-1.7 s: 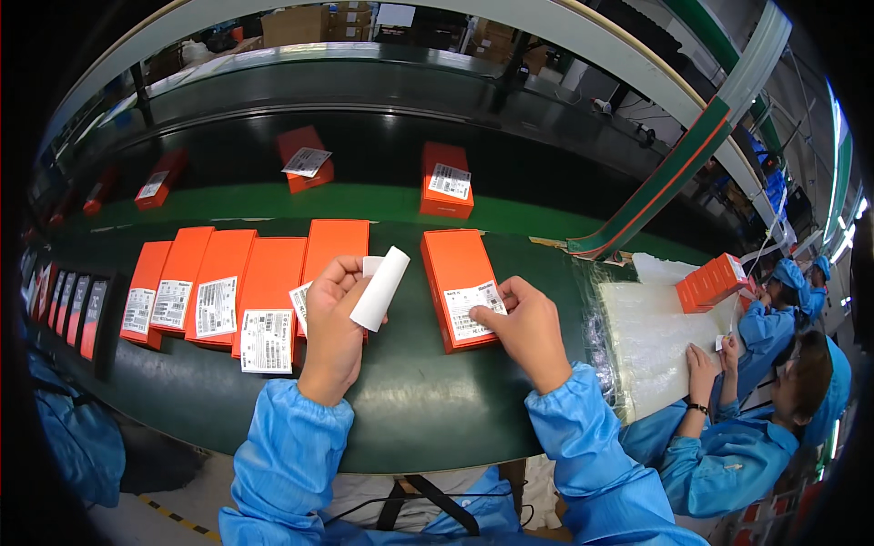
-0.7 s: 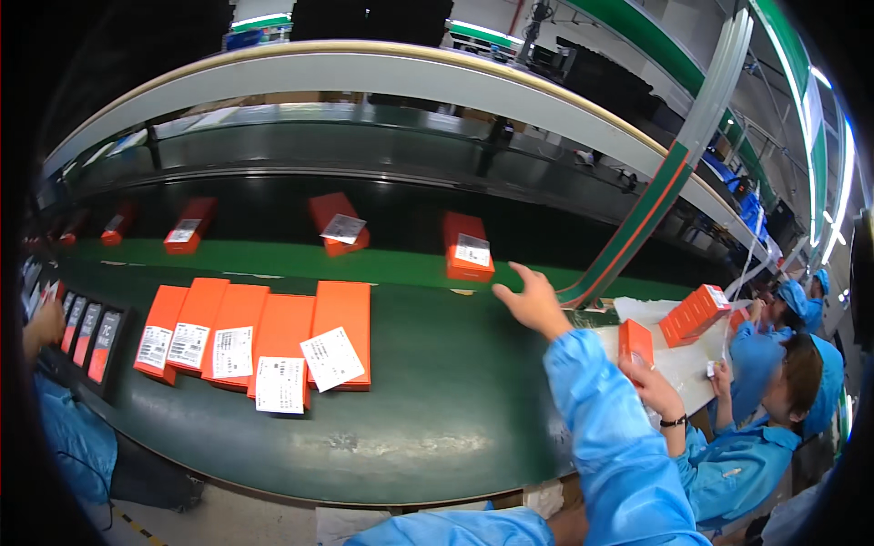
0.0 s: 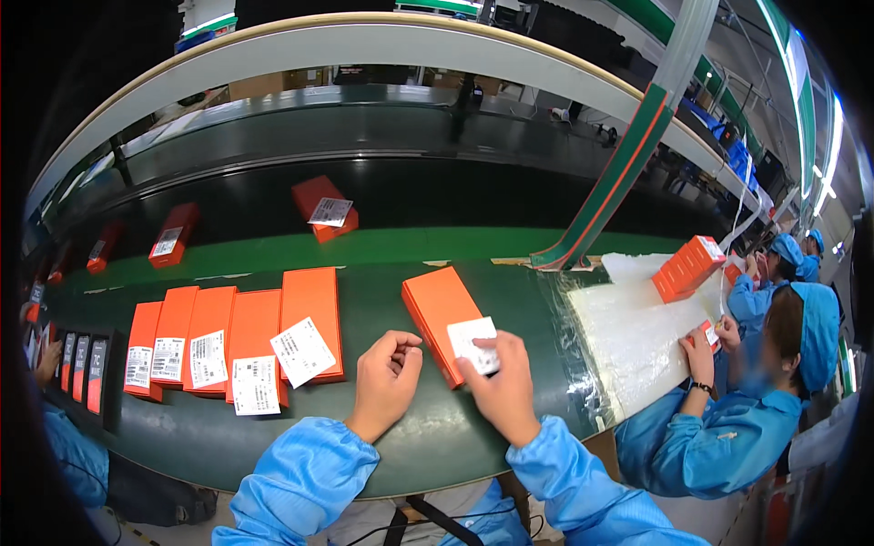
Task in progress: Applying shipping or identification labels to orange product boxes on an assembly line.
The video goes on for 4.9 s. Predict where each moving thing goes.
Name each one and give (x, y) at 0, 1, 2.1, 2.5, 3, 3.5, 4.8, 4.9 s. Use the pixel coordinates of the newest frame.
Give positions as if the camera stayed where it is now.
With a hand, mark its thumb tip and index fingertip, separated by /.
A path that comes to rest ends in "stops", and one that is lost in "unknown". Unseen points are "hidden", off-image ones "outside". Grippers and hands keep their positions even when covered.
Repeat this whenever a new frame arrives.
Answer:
orange product box: (448, 321) (450, 323) (450, 323) (450, 323) (450, 323) (565, 306) (705, 340) (705, 340)
white barcode label: (474, 345) (415, 395) (476, 331) (463, 344) (466, 343) (581, 327) hidden hidden
white barcode label: (330, 212) (330, 212) (330, 212) (330, 212) (330, 212) (330, 212) (476, 370) (457, 387)
white label backing paper: hidden hidden (375, 336) (357, 333) (375, 347) (461, 402) hidden hidden
left hand: (416, 349)/(415, 345) (429, 370)/(437, 354) (359, 327)/(367, 321) (345, 325)/(350, 328) (362, 331)/(360, 338) (446, 391)/(443, 388) (425, 346)/(417, 332) (431, 354)/(424, 338)
right hand: (461, 366)/(481, 342) (432, 373)/(429, 360) (499, 327)/(502, 327) (490, 334)/(493, 334) (477, 349)/(501, 311) (559, 347)/(584, 306) (477, 373)/(490, 343) (468, 373)/(473, 330)

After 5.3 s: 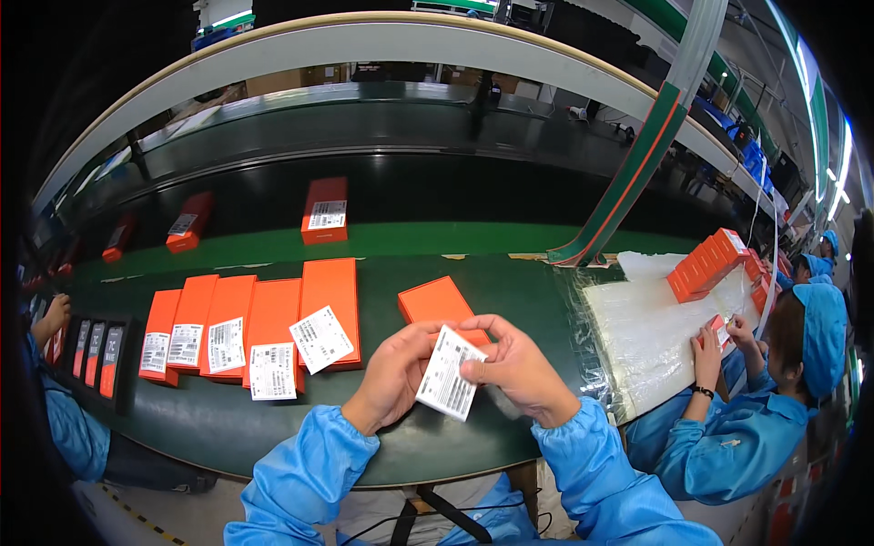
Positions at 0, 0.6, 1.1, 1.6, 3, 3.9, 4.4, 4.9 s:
orange product box: (442, 313) (442, 313) (442, 313) (442, 313) (527, 313) (712, 357) stops
orange product box: (325, 210) (325, 210) (325, 210) (325, 210) (325, 210) (417, 222) (422, 313) (422, 313)
white barcode label: (451, 373) (432, 387) (427, 386) (458, 355) (549, 337) (628, 324) hidden hidden
white barcode label: (328, 214) (328, 214) (328, 214) (328, 214) (328, 214) (401, 232) (376, 380) (346, 381)
white label backing paper: hidden hidden hidden (344, 323) (409, 354) hidden hidden hidden
left hand: (442, 339)/(453, 327) (453, 372)/(442, 358) (442, 369)/(430, 358) (335, 307)/(338, 311) (393, 346)/(389, 343) (391, 336)/(395, 334) (412, 340)/(410, 324) (412, 351)/(432, 346)
right hand: (463, 358)/(468, 324) (444, 377)/(448, 350) (446, 373)/(458, 360) (484, 341)/(490, 341) (533, 355)/(563, 317) (418, 251)/(440, 230) (446, 350)/(456, 305) (417, 369)/(429, 346)

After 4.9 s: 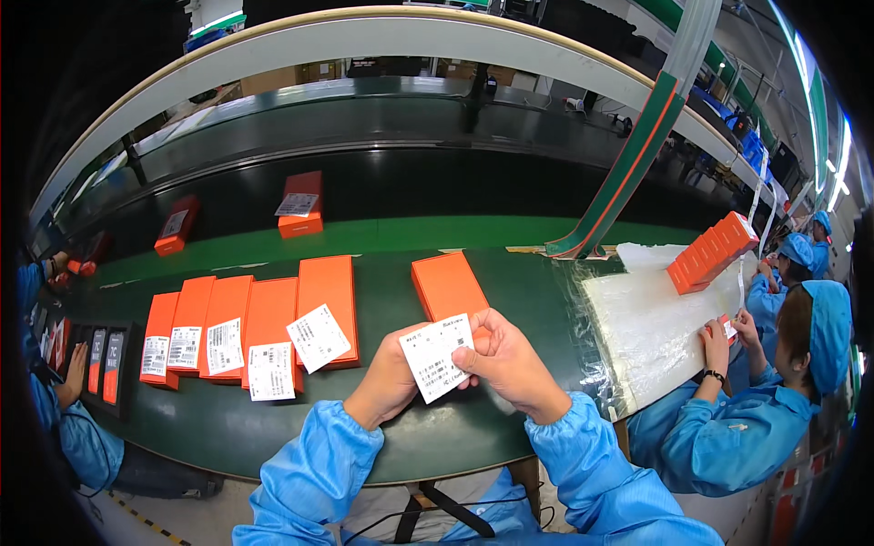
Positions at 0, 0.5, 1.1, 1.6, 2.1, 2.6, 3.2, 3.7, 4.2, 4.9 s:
orange product box: (452, 296) (452, 296) (452, 296) (452, 296) (452, 296) (452, 296) (620, 299) (628, 307) stops
orange product box: (300, 203) (300, 203) (300, 203) (300, 203) (300, 203) (300, 203) (300, 203) (398, 188) (406, 318) (408, 316)
white barcode label: (440, 356) (444, 378) (476, 318) (457, 326) (453, 326) (452, 328) (629, 314) (638, 324) stops
white barcode label: (296, 205) (296, 205) (296, 205) (296, 205) (296, 205) (296, 205) (296, 205) (388, 190) (395, 370) (357, 407)
white label backing paper: hidden hidden (377, 301) (339, 309) (340, 313) (345, 319) (547, 465) hidden hidden hidden
left hand: (446, 340)/(463, 336) (452, 362)/(450, 359) (356, 306)/(362, 298) (321, 298)/(346, 302) (324, 300)/(351, 305) (331, 302)/(356, 309) (535, 461)/(540, 448) (470, 418)/(475, 410) (403, 336)/(407, 333) (417, 340)/(424, 330)
right hand: (451, 359)/(459, 336) (446, 374)/(452, 348) (502, 311)/(508, 311) (485, 317)/(490, 317) (483, 317)/(488, 319) (454, 341)/(490, 285) (608, 321)/(633, 293) (399, 228)/(427, 197) (446, 364)/(468, 340) (421, 347)/(429, 316)

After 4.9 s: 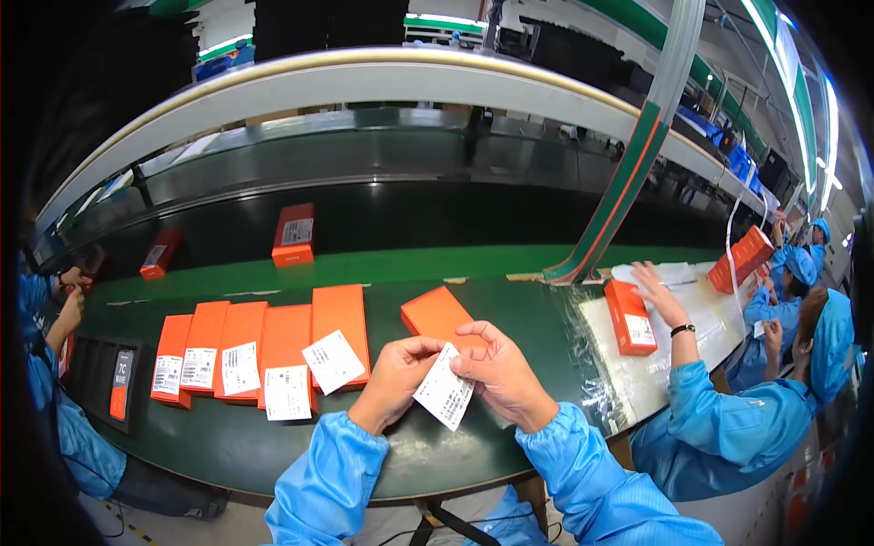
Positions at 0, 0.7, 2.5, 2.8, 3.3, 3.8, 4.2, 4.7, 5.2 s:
orange product box: (441, 322) (441, 322) (441, 322) (441, 322) (441, 322) (456, 326) (615, 307) (591, 295) (591, 295)
orange product box: (294, 233) (294, 233) (294, 233) (294, 233) (294, 233) (294, 233) (294, 233) (432, 226) (447, 250)
white barcode label: (445, 386) (449, 379) (443, 341) (444, 341) (451, 340) (485, 337) (625, 321) (601, 306) hidden
white barcode label: (296, 232) (296, 232) (296, 232) (296, 232) (296, 232) (296, 232) (296, 232) (439, 223) (458, 246)
white label backing paper: hidden hidden (360, 335) (363, 337) (388, 344) (390, 344) (406, 389) (433, 455) (466, 522)
left hand: (444, 357)/(449, 348) (452, 377)/(449, 374) (344, 320)/(365, 329) (349, 319)/(366, 323) (373, 327)/(382, 327) (378, 324)/(388, 328) outside outside (462, 513)/(453, 512)
right hand: (450, 362)/(454, 335) (450, 388)/(457, 363) (483, 341)/(488, 341) (482, 342)/(486, 342) (476, 348)/(487, 342) (455, 381)/(468, 323) (606, 337)/(628, 310) (433, 256)/(458, 226) (451, 273)/(467, 251)

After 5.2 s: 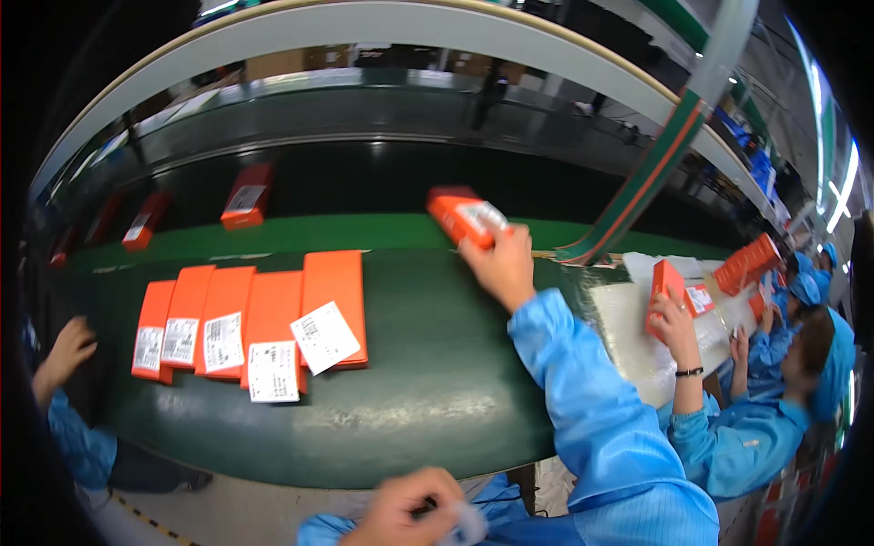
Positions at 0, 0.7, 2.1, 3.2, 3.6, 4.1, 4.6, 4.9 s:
orange product box: (467, 220) (519, 327) (510, 320) (510, 320) (510, 320) (510, 320) (510, 320) (532, 303)
white barcode label: (482, 218) (588, 332) (476, 376) (548, 337) (551, 338) (558, 335) (589, 337) (576, 334)
white label backing paper: hidden hidden hidden (387, 302) (393, 306) (394, 308) (390, 309) (418, 323)
left hand: (461, 514)/(452, 511) (519, 513)/(531, 501) (464, 357)/(465, 352) (375, 295)/(379, 297) (379, 298)/(384, 298) (383, 300)/(387, 301) (378, 299)/(383, 301) (404, 317)/(404, 319)
right hand: (468, 244)/(487, 220) (529, 323)/(532, 318) (465, 361)/(467, 335) (544, 336)/(544, 337) (543, 336)/(544, 337) (541, 336)/(543, 338) (536, 339)/(577, 289) (526, 349)/(554, 306)

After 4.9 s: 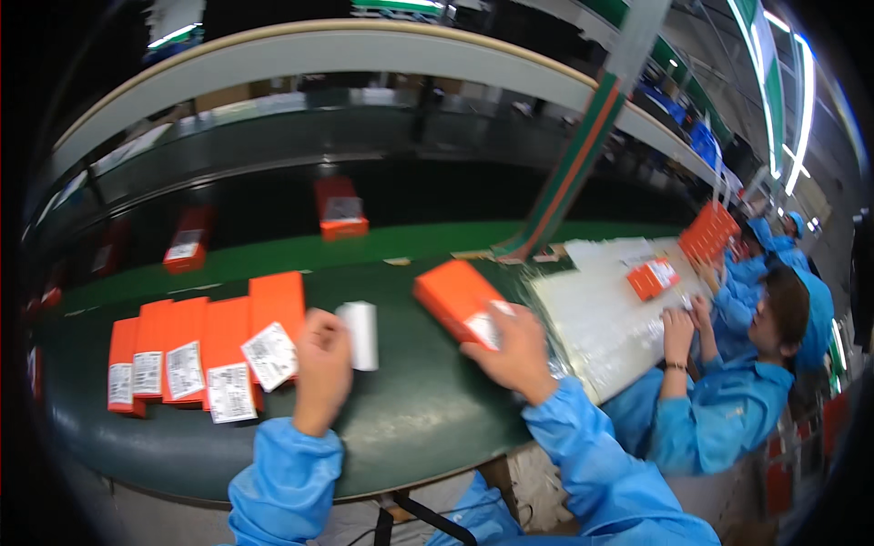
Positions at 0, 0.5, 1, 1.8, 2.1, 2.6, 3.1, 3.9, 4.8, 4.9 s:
orange product box: (464, 303) (686, 318) (686, 318) (686, 318) (686, 318) (686, 318) hidden hidden hidden hidden
orange product box: (340, 206) (340, 206) (351, 219) (399, 318) stops
white barcode label: (344, 207) (344, 207) (360, 216) (412, 343) (404, 371) (399, 366) (398, 330) (400, 334) (412, 332) (410, 334)
white label backing paper: hidden hidden hidden hidden hidden hidden (386, 353) (308, 321) (317, 326) (315, 328)
left hand: (346, 331)/(346, 333) (570, 484)/(576, 459) (333, 340)/(334, 336) (378, 323)/(403, 323) (411, 355)/(422, 348) (414, 367)/(408, 360) (374, 345)/(367, 347) (296, 315)/(305, 301) (306, 316)/(314, 309) (305, 318)/(313, 311)
right hand: (473, 349)/(497, 304) (439, 248)/(449, 223) (369, 243)/(389, 225) (422, 347)/(427, 317) (417, 354)/(419, 342) (407, 373)/(412, 344) (441, 343)/(445, 334) (442, 329)/(445, 331) (443, 330)/(445, 331) (439, 336)/(443, 331)

